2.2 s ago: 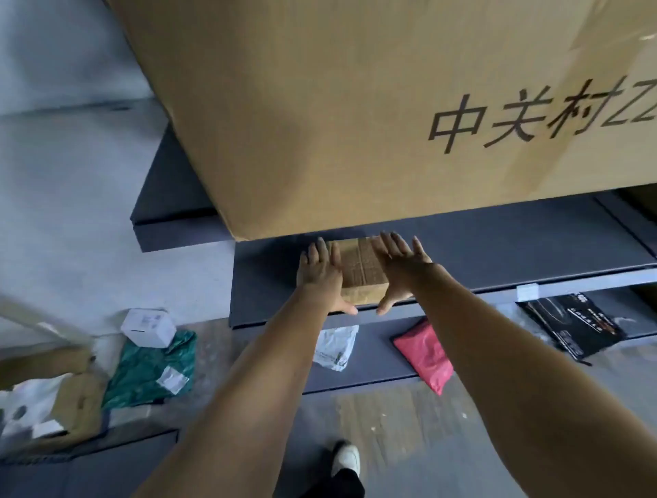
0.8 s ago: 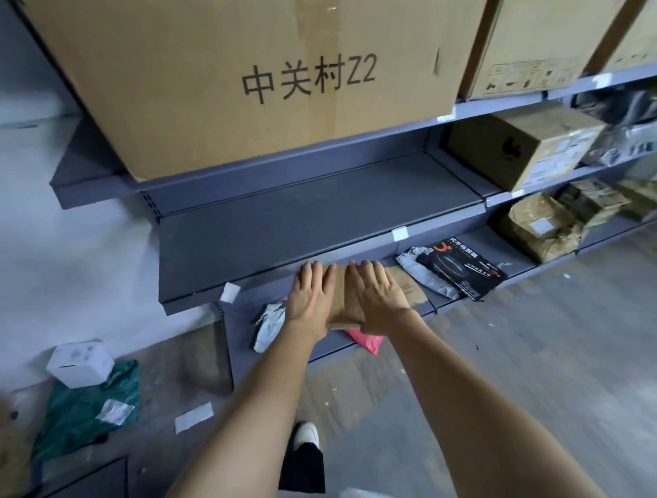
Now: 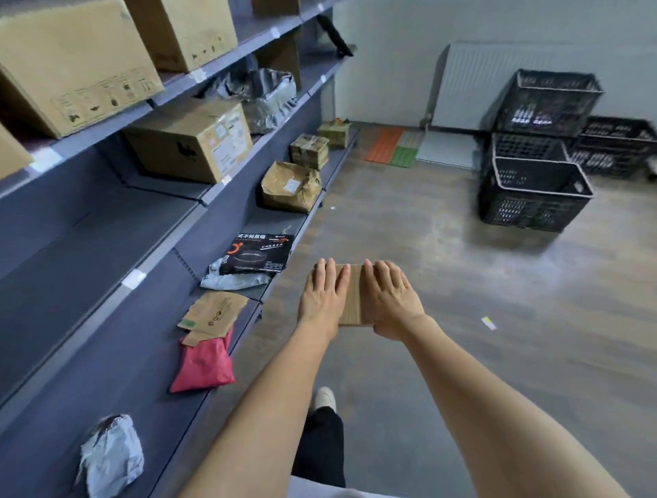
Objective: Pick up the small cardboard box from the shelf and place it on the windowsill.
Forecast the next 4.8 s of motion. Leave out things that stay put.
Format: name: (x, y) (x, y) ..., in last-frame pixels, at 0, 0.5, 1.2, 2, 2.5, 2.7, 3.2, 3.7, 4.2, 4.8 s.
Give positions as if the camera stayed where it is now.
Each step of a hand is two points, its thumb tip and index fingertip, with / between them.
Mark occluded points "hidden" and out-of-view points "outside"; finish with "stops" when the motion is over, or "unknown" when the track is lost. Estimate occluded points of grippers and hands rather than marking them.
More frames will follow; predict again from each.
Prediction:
small cardboard box: (352, 295) (464, 223) outside outside outside outside outside outside outside outside
left hand: (333, 317)/(343, 259) (441, 233)/(465, 195) (638, 228)/outside outside outside outside outside outside outside outside
right hand: (374, 315)/(370, 255) (474, 245)/(491, 196) (653, 238)/outside outside outside outside outside outside outside outside

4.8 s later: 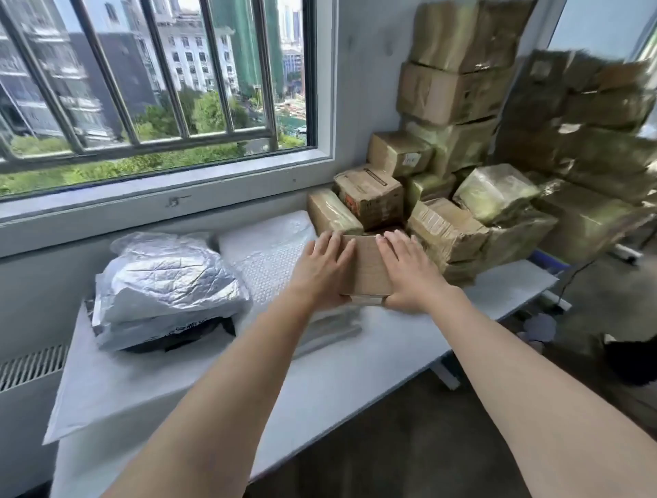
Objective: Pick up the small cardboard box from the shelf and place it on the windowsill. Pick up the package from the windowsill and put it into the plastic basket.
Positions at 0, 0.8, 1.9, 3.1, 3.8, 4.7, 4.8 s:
small cardboard box: (368, 269) (392, 247) (379, 233) stops
gray padded mailer with red stamp: (169, 279) (169, 279) (169, 279) (172, 278) (167, 271) (114, 254) (123, 254)
left hand: (353, 296)/(352, 233) (380, 228)/(391, 210) (364, 236)/(349, 211) (165, 288)/(124, 254) (137, 294)/(150, 272) (43, 269)/(82, 260) (62, 305)/(97, 249)
right hand: (376, 293)/(381, 228) (419, 268)/(417, 229) (388, 221)/(379, 209) (198, 292)/(179, 243) (202, 277)/(194, 274) (144, 227)/(135, 207) (146, 217)/(145, 210)

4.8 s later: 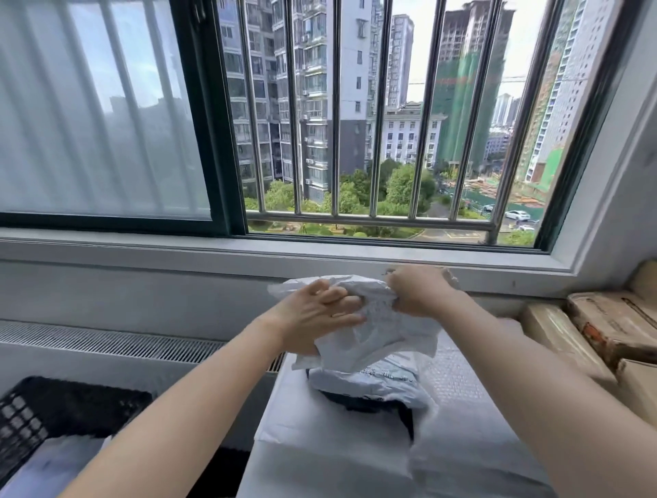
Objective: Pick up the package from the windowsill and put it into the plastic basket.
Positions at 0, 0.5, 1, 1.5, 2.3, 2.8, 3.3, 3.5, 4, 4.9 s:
gray padded mailer with red stamp: (361, 316) (375, 265) (372, 246) (336, 294) (366, 222) (287, 180) outside hidden hidden outside
left hand: (319, 345)/(358, 312) (332, 297)/(343, 263) (333, 275)/(350, 252) (296, 288)/(301, 276) (368, 359)/(318, 232) (275, 295)/(240, 222) outside unknown
right hand: (395, 295)/(393, 288) (410, 273)/(399, 273) (407, 275)/(401, 261) (407, 355)/(408, 254) (401, 257)/(403, 237) (338, 244)/(332, 224) (3, 419)/outside outside unknown

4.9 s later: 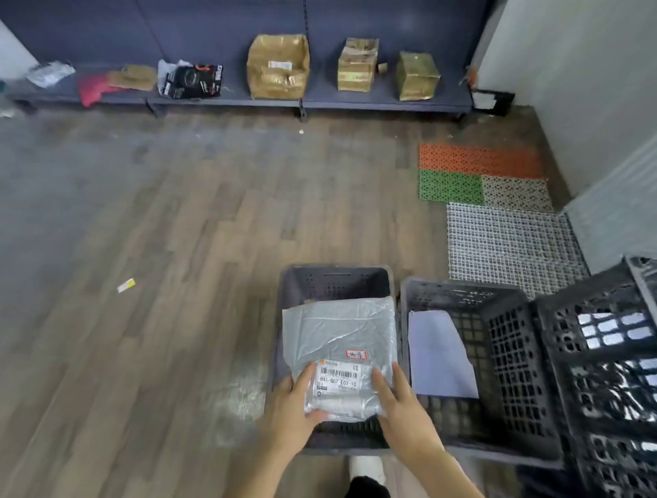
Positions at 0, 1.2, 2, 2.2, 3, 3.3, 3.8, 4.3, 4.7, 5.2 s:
gray padded mailer with red stamp: (341, 354) (341, 386) (342, 386) (341, 384) (346, 379) stops
left hand: (327, 407)/(312, 356) (326, 403)/(332, 362) (324, 401)/(336, 370) (322, 398)/(334, 368) unknown
right hand: (393, 408)/(375, 358) (359, 406)/(355, 362) (361, 395)/(356, 370) (359, 390)/(358, 367) unknown

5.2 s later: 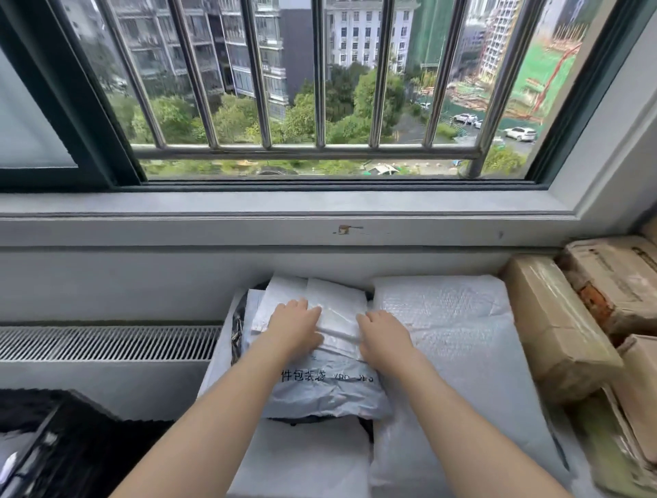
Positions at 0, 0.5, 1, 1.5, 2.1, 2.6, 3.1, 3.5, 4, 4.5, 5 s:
small white mailer with blue stamp: (318, 308) (316, 299) (257, 296) (220, 366) (181, 373) outside hidden hidden hidden outside outside
left hand: (320, 330)/(315, 312) (296, 314)/(306, 306) (200, 316)/(213, 300) (121, 338)/(140, 314) (91, 324)/(33, 261) outside unknown
right hand: (370, 334)/(362, 322) (362, 312)/(347, 303) (317, 372)/(339, 292) (309, 336)/(289, 304) (267, 345)/(263, 300) outside/(4, 455) unknown

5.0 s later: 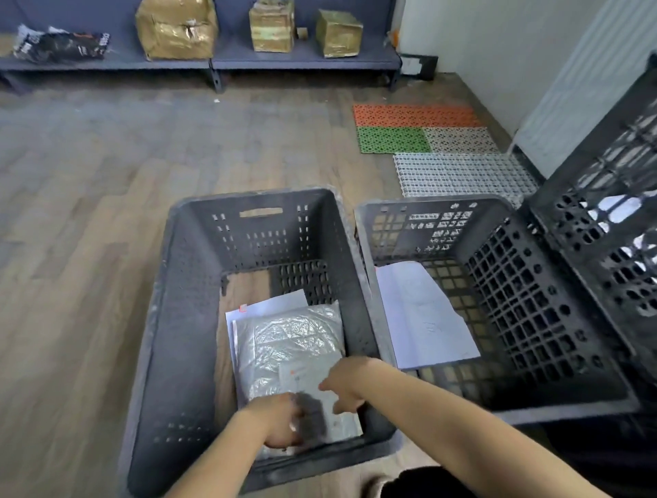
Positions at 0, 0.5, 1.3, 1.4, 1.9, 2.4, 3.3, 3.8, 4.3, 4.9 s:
left hand: (304, 430)/(303, 411) (275, 420)/(296, 391) (283, 414)/(303, 391) (280, 404)/(298, 379) unknown
right hand: (336, 401)/(319, 375) (338, 417)/(324, 403) (335, 390)/(324, 373) (339, 385)/(327, 366) unknown

